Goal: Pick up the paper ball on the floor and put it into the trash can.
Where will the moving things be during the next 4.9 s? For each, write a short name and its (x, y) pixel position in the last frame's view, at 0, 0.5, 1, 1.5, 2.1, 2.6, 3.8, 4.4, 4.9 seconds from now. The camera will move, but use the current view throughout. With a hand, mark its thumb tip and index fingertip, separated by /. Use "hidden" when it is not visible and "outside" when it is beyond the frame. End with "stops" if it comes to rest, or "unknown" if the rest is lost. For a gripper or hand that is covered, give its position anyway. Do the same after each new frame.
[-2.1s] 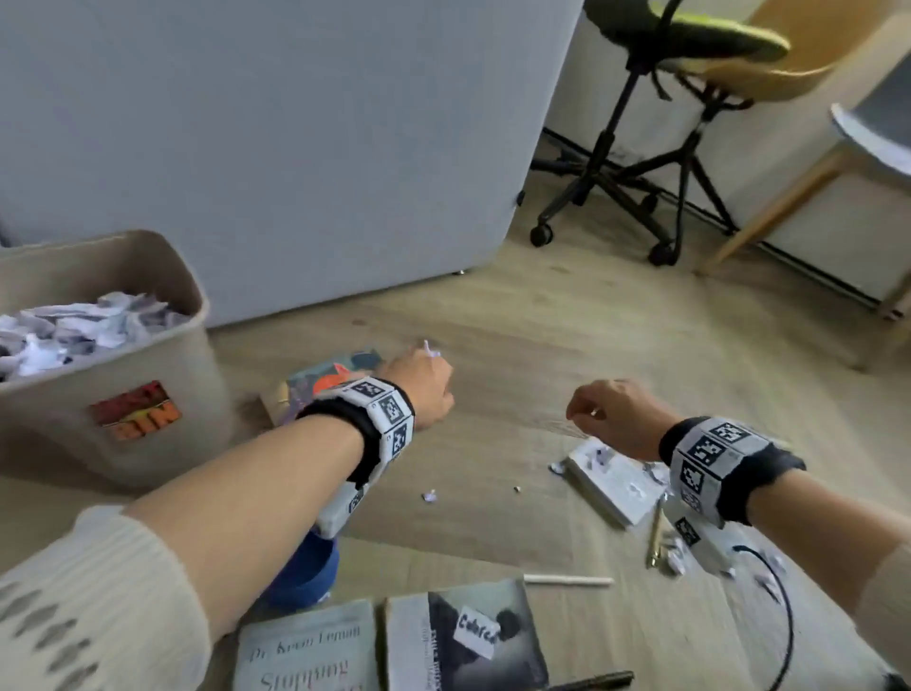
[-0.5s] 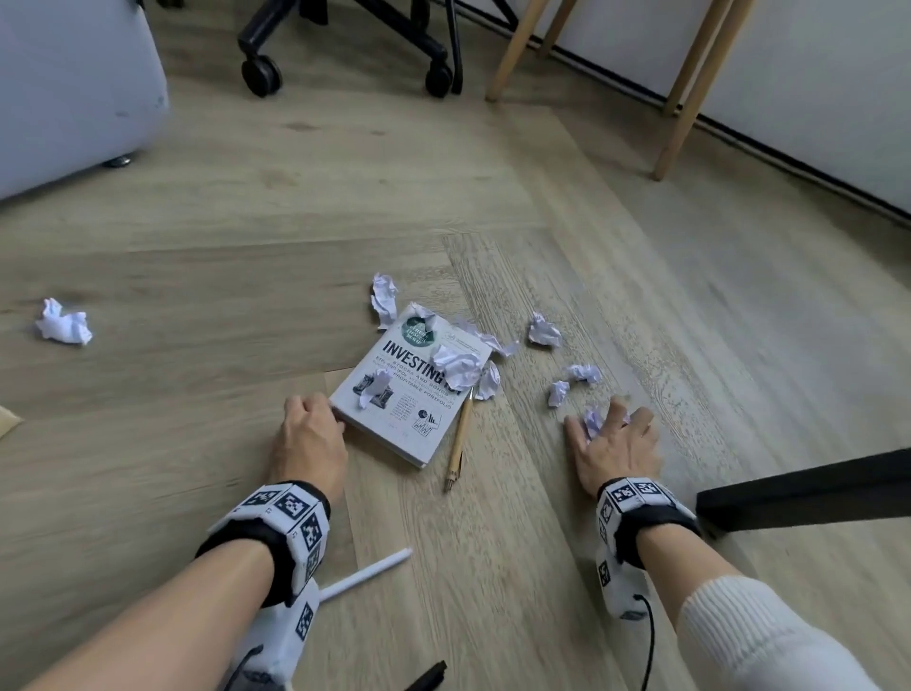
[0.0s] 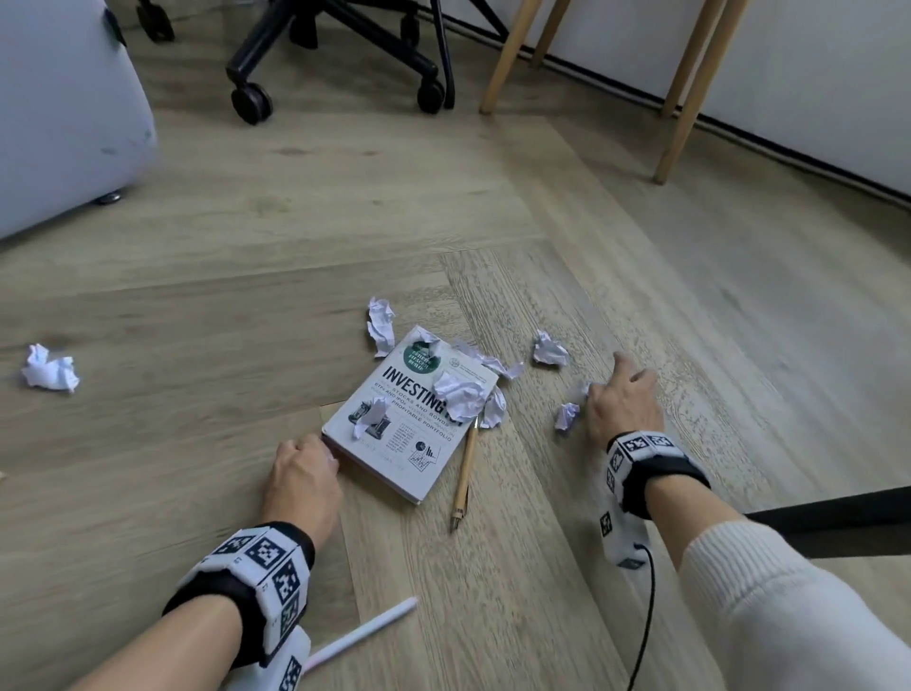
crumpled paper ball: (50, 370) (50, 370) (50, 370) (50, 370) (50, 370) (50, 370) (50, 370) (68, 358) hidden
long crumpled paper: (380, 325) (380, 325) (380, 325) (380, 325) (380, 325) (380, 325) (384, 333) (282, 398) (153, 414)
large crumpled paper ball: (460, 395) (460, 395) (470, 395) (503, 390) (476, 458) hidden hidden hidden hidden
crumpled paper ball: (549, 349) (549, 349) (536, 361) (537, 364) hidden hidden hidden hidden hidden
small crumpled paper ball: (567, 416) (529, 372) hidden hidden hidden hidden hidden hidden hidden
crumpled paper ball: (492, 409) (492, 409) (492, 409) (492, 409) (492, 409) (511, 497) hidden hidden hidden
left hand: (324, 456)/(321, 458) (369, 408)/(377, 404) (510, 414)/(429, 321) (510, 385)/(501, 368) (479, 464)/(459, 475) (306, 423)/(303, 421) (297, 397)/(284, 405) (49, 369)/(41, 365) outside
right hand: (600, 383)/(612, 362) (530, 377)/(536, 370) (525, 363)/(538, 363) (534, 375)/(538, 363) (521, 431)/(542, 433) (500, 497)/(513, 480) (389, 344)/(388, 325) (273, 411)/(276, 400) (144, 413)/(142, 433)

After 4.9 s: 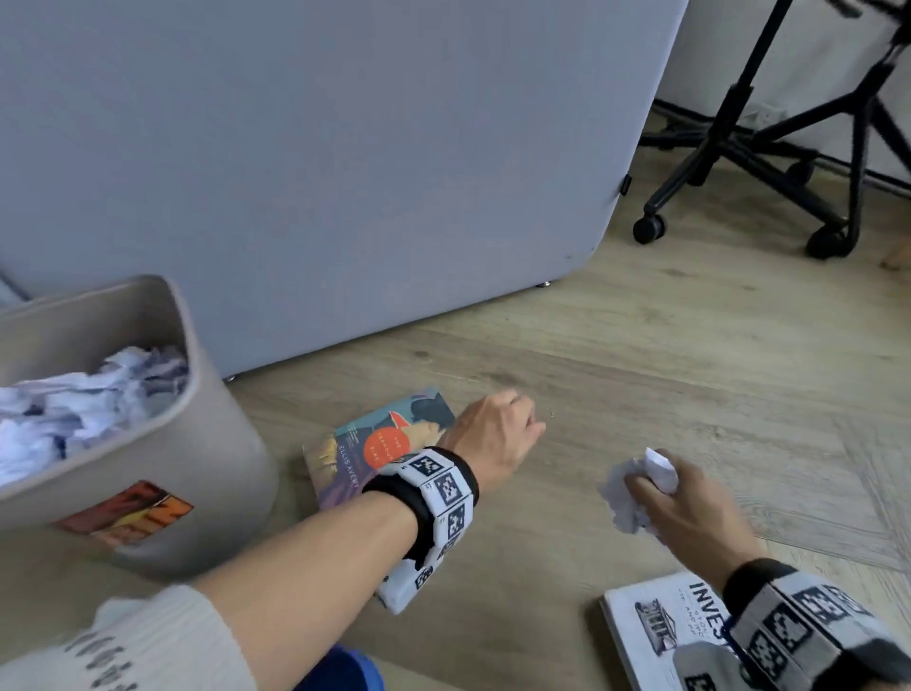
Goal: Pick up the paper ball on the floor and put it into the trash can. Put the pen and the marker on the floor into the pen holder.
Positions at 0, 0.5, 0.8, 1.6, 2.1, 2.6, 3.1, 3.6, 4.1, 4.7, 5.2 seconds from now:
beige trash can: (121, 435) (121, 435) (121, 435) (334, 295) outside hidden hidden hidden hidden hidden hidden
long crumpled paper: (638, 484) (188, 280) (41, 280) hidden hidden hidden hidden hidden hidden hidden hidden
left hand: (536, 418)/(521, 428) (11, 282)/outside outside (26, 184)/(3, 215) outside unknown
right hand: (637, 482)/(633, 497) (136, 291)/(177, 316) outside/(64, 296) (391, 242)/(429, 211) unknown

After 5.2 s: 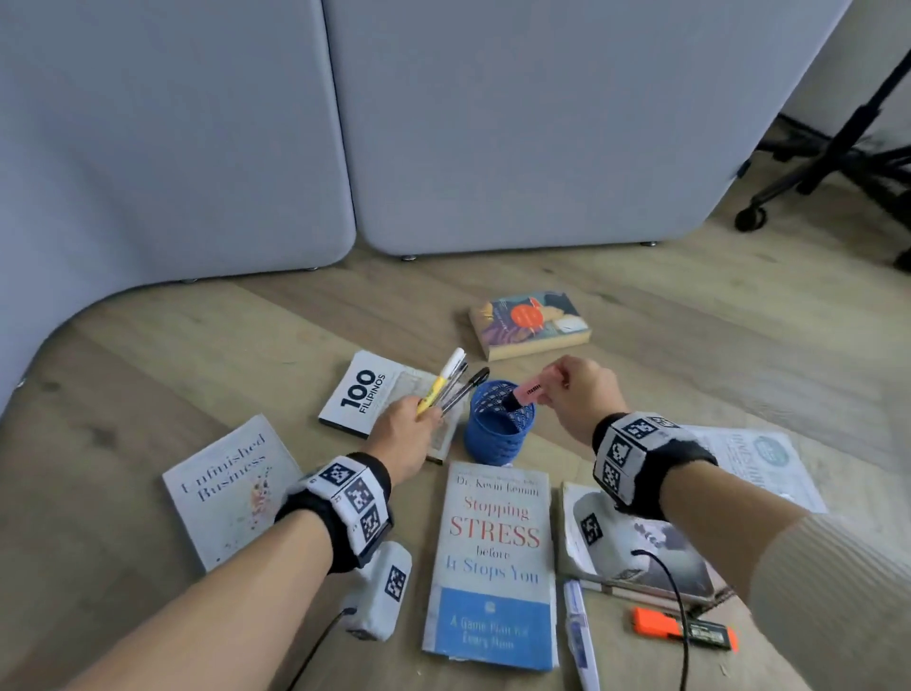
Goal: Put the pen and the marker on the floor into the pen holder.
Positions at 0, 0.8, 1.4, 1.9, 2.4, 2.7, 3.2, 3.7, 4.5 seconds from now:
blue mesh pen holder: (498, 422) (440, 457) (414, 478) (410, 482) (411, 478) (413, 475) (445, 427) (644, 510) (685, 580)
pink highlighter: (527, 393) (434, 467) (432, 481) (393, 473) (393, 470) (395, 467) (429, 424) (635, 498) (678, 562)
bunch of yellow and black pens: (447, 383) (402, 387) (386, 409) (376, 413) (373, 411) (375, 410) (411, 356) (650, 422) (705, 481)
left hand: (438, 403)/(434, 419) (391, 412)/(387, 423) (377, 466)/(367, 452) (375, 464)/(360, 454) (375, 466)/(362, 452) (378, 462)/(365, 451) (403, 402)/(395, 397) (623, 466)/(610, 460) (673, 522)/(671, 506)
right hand: (553, 373)/(543, 386) (462, 428)/(467, 461) (487, 417)/(487, 435) (479, 453)/(490, 449) (481, 420)/(476, 410) (474, 419)/(479, 427) (510, 388)/(517, 395) outside (734, 444)/(717, 482)

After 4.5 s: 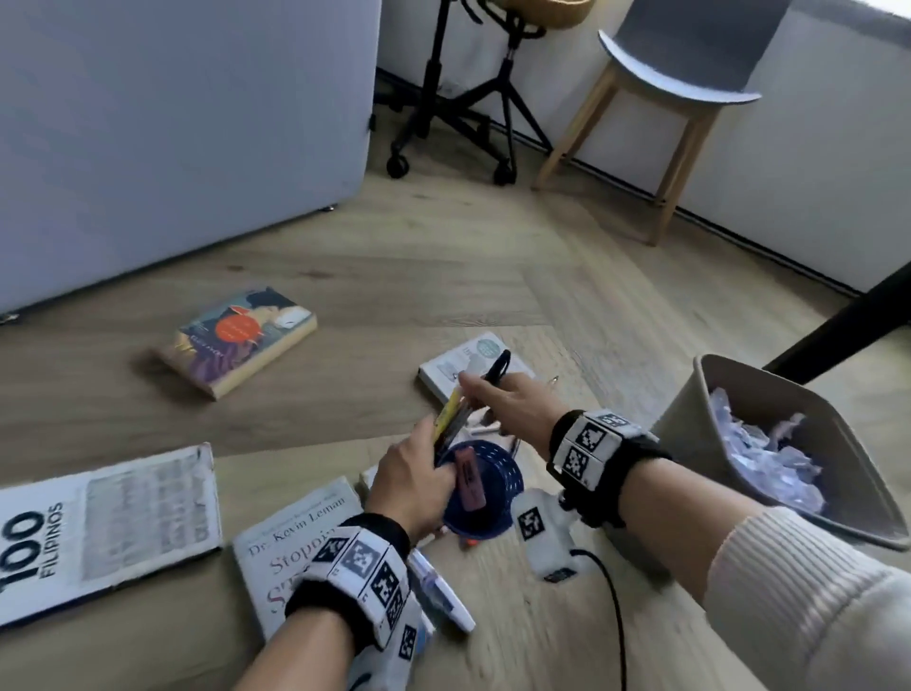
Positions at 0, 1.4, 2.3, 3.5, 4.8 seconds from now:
blue mesh pen holder: (480, 489) (414, 481) (385, 463) (358, 490) (405, 476)
pink highlighter: (470, 479) (405, 472) (378, 453) (351, 478) hidden
orange highlighter: (485, 518) (485, 518) (485, 518) (485, 518) (480, 471)
bunch of yellow and black pens: (458, 406) (412, 392) (404, 442) (374, 490) (425, 472)
white and blue correction pen: (441, 591) (441, 591) (441, 591) (451, 443) (402, 456)
left hand: (454, 456)/(447, 445) (379, 462)/(381, 454) (365, 445)/(370, 424) (391, 530)/(340, 457) (428, 516)/(390, 445)
right hand: (464, 370)/(466, 404) (432, 348)/(429, 355) (409, 435)/(412, 437) (462, 447)/(451, 439) (494, 486)/(499, 469)

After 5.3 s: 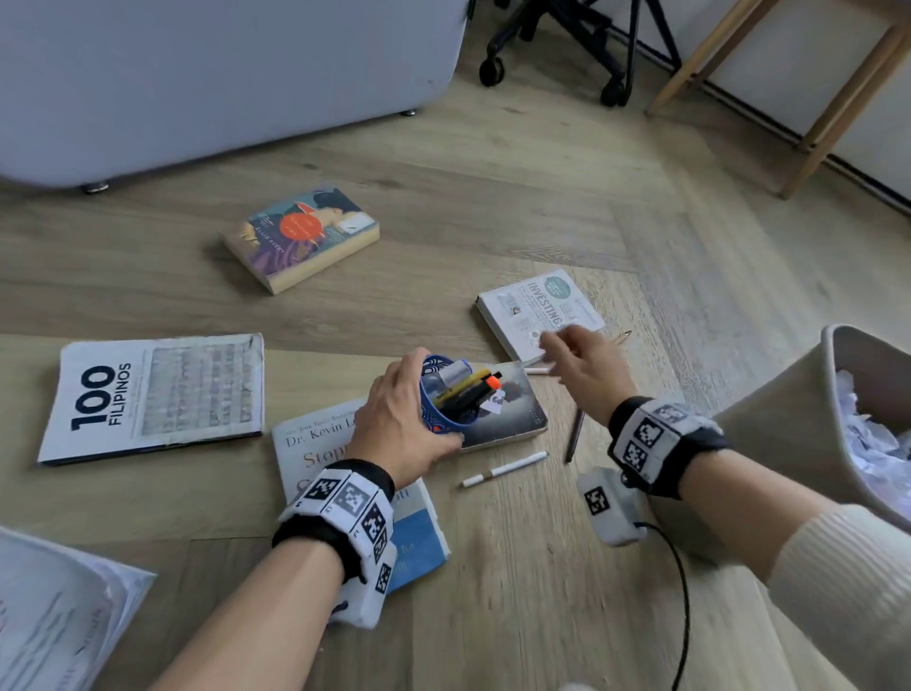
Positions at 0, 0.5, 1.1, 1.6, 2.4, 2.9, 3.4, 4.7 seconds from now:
blue mesh pen holder: (448, 395) (449, 392) (435, 394) (437, 392) (444, 385) (442, 384) (454, 379) (238, 259)
orange highlighter: (477, 393) (468, 398) (457, 403) (458, 398) (474, 393) (470, 381) (481, 374) hidden
bunch of yellow and black pens: (464, 386) (466, 380) (454, 383) (458, 379) (468, 364) (458, 369) (469, 362) (309, 234)
white and blue correction pen: (450, 376) (442, 375) (422, 379) (423, 375) (434, 356) (434, 352) (451, 343) hidden
black pen: (574, 435) (566, 413) (477, 469) (494, 347) (433, 346) (471, 352) hidden hidden
thin white marker: (504, 469) (504, 469) (480, 493) (516, 352) (449, 370) (474, 372) (502, 352) hidden
white stylus pen: (538, 370) (538, 370) (538, 370) (538, 370) (541, 370) (542, 370) (615, 327) (372, 229)
wooden pen: (621, 338) (621, 338) (621, 338) (621, 338) (621, 338) (621, 338) (598, 353) (296, 227)
left hand: (462, 438)/(433, 362) (465, 432)/(432, 361) (455, 438)/(422, 365) (455, 434)/(426, 365) (463, 423)/(434, 360) (464, 420)/(430, 356) (477, 413)/(435, 352) (266, 318)/(267, 219)
right hand: (539, 337)/(542, 351) (585, 417)/(593, 430) (513, 481)/(503, 455) (570, 359)/(568, 370) (496, 370)/(491, 370) (552, 372)/(554, 368) (608, 332)/(618, 349) (371, 238)/(395, 268)

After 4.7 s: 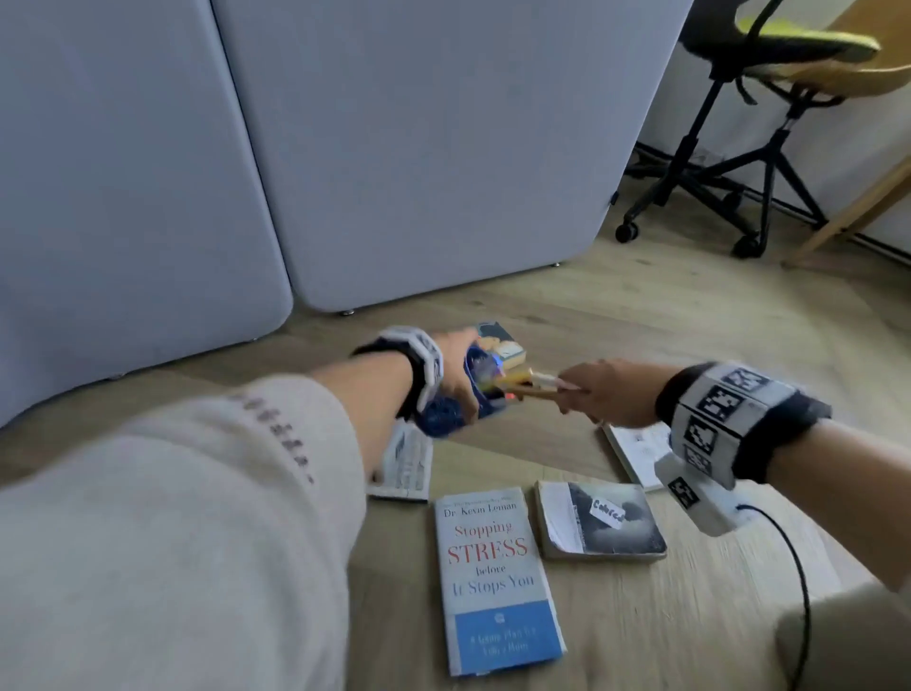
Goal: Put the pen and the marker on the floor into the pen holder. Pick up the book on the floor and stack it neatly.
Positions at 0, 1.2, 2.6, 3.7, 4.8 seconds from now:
white Unfinished Business book: (249, 615) (249, 615) (249, 615) (249, 615) (279, 589)

